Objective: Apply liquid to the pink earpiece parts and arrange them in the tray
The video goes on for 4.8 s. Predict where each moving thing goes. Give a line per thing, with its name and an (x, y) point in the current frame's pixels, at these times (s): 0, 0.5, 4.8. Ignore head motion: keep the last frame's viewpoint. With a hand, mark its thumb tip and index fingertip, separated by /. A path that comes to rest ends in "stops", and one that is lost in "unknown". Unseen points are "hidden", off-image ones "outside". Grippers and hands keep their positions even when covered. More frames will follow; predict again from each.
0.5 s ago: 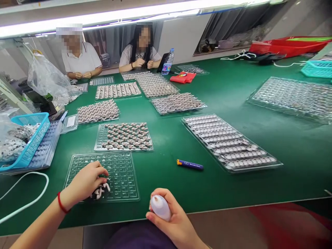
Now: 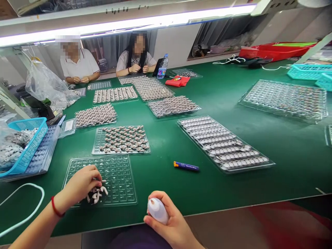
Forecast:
translucent squeeze glue bottle: (158, 210) (147, 207) (142, 209)
pink earpiece part: (96, 181) (74, 170) hidden
left hand: (100, 181)/(100, 185) (74, 171)/(72, 172) unknown
right hand: (146, 216)/(149, 203) (137, 217)/(135, 201) (133, 221)/(132, 206)

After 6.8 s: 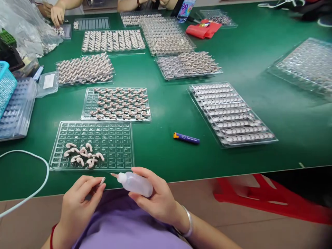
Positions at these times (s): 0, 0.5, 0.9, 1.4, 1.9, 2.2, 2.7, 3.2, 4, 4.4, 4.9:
translucent squeeze glue bottle: (136, 184) (133, 193) (132, 194) (131, 193) (132, 194) (132, 194) (124, 210) (121, 208) (120, 209) (120, 209) (149, 189)
pink earpiece part: (102, 181) (101, 180) (101, 179) (101, 179) (101, 179) (101, 179) (109, 198) (110, 192) (111, 191) (111, 190) (107, 195)
left hand: (101, 185)/(103, 181) (100, 185)/(101, 178) (99, 185)/(101, 177) (100, 185)/(102, 178) (99, 185)/(102, 179) (99, 185)/(101, 179) (113, 201)/(114, 208) (113, 196)/(116, 203) (118, 197)/(117, 201) (116, 195)/(118, 200) (108, 198)/(111, 194)
right hand: (132, 193)/(133, 172) (129, 200)/(126, 181) (129, 200)/(125, 182) (129, 199)/(124, 181) (130, 200)/(125, 182) (130, 199)/(125, 182) (122, 202)/(117, 192) (122, 197)/(117, 195) (122, 199)/(117, 197) (122, 197)/(117, 196) (134, 190)/(141, 182)

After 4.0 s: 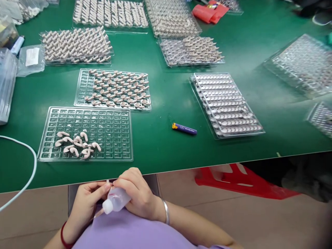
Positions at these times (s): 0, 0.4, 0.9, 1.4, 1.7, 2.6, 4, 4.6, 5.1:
translucent squeeze glue bottle: (117, 199) (117, 199) (147, 179) (151, 166) (151, 166) (151, 164) (129, 181) (137, 177) (118, 199)
pink earpiece part: (108, 183) (108, 182) (104, 187) (78, 86) (85, 93) (86, 96) stops
pink earpiece part: hidden hidden hidden hidden hidden (95, 146) (97, 168) (95, 175) (106, 184)
left hand: (114, 188)/(112, 191) (111, 185)/(113, 190) (104, 190)/(107, 186) (77, 84)/(79, 87) (84, 89)/(86, 92) (92, 143)/(92, 149) (92, 174)/(95, 169) (90, 180)/(94, 174) (109, 188)/(112, 190)
right hand: (118, 189)/(113, 188) (118, 188)/(113, 187) (132, 181)/(139, 172) (137, 168)/(143, 162) (137, 167)/(143, 160) (137, 166)/(142, 157) (127, 189)/(125, 172) (132, 187)/(134, 165) (117, 190)/(112, 184)

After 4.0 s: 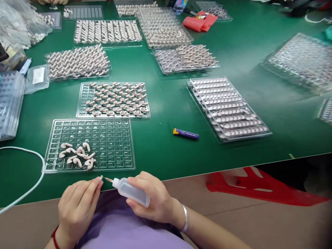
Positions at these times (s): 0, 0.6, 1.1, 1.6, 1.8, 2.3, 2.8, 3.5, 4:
translucent squeeze glue bottle: (133, 192) (140, 187) (123, 210) (122, 209) (122, 209) (144, 195) (154, 175) stops
pink earpiece part: (101, 178) (99, 185) (110, 195) (111, 193) (111, 192) (109, 201) (95, 140) (84, 94) (91, 98)
left hand: (96, 184)/(99, 180) (94, 191)/(98, 184) (113, 199)/(117, 201) (114, 196)/(117, 198) (115, 196)/(117, 198) (109, 203)/(113, 202) (94, 140)/(96, 140) (84, 96)/(85, 94) (83, 146)/(86, 150)
right hand: (131, 199)/(128, 182) (136, 198)/(137, 174) (122, 201)/(116, 195) (123, 199)/(117, 195) (124, 199)/(117, 194) (130, 196)/(135, 184) (139, 179)/(145, 169) (140, 177)/(146, 169) (138, 180)/(146, 167)

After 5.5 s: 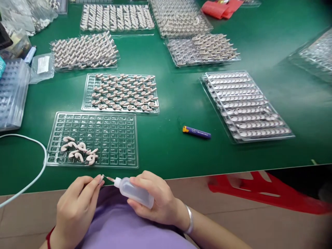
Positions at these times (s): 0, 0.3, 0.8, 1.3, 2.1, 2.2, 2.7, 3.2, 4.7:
translucent squeeze glue bottle: (135, 192) (136, 192) (142, 189) (125, 206) (125, 203) (124, 203) (124, 202) (157, 161) (139, 166)
pink earpiece part: (102, 178) (102, 178) (101, 179) (114, 192) (114, 188) (114, 188) (114, 188) (98, 136) (96, 84)
left hand: (97, 182)/(101, 177) (97, 183)/(101, 177) (97, 185)/(100, 179) (115, 195)/(119, 196) (116, 192)/(120, 199) (117, 191)/(120, 198) (118, 191)/(120, 194) (98, 139)/(99, 136) (63, 141)/(61, 142)
right hand: (132, 200)/(129, 180) (133, 199)/(129, 182) (137, 199)/(138, 177) (125, 196)/(120, 194) (126, 193)/(123, 192) (126, 193)/(124, 192) (127, 192)/(122, 191) (143, 162)/(149, 152) (132, 173)/(131, 159)

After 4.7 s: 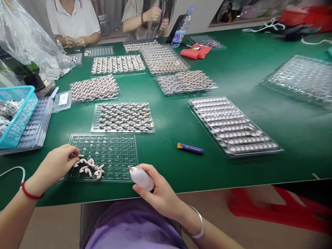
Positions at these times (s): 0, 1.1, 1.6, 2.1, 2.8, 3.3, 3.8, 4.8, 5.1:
translucent squeeze glue bottle: (142, 178) (140, 201) (140, 201) (138, 213) (128, 220) (128, 220) (132, 219) (157, 182) (161, 181)
pink earpiece part: (79, 156) (110, 189) (110, 188) (114, 205) (119, 200) (119, 200) (120, 206) (98, 105) (101, 107)
left hand: (79, 156)/(77, 158) (103, 198)/(109, 191) (105, 196)/(109, 190) (116, 211)/(117, 210) (123, 205)/(125, 212) (123, 204)/(124, 211) (124, 211)/(125, 217) (98, 107)/(100, 107) (99, 115)/(98, 114)
right hand: (136, 185)/(135, 172) (137, 209)/(134, 189) (137, 209)/(133, 190) (133, 214)/(130, 195) (130, 207)/(125, 206) (131, 207)/(126, 206) (130, 209)/(127, 205) (143, 183)/(150, 177) (145, 182)/(152, 176)

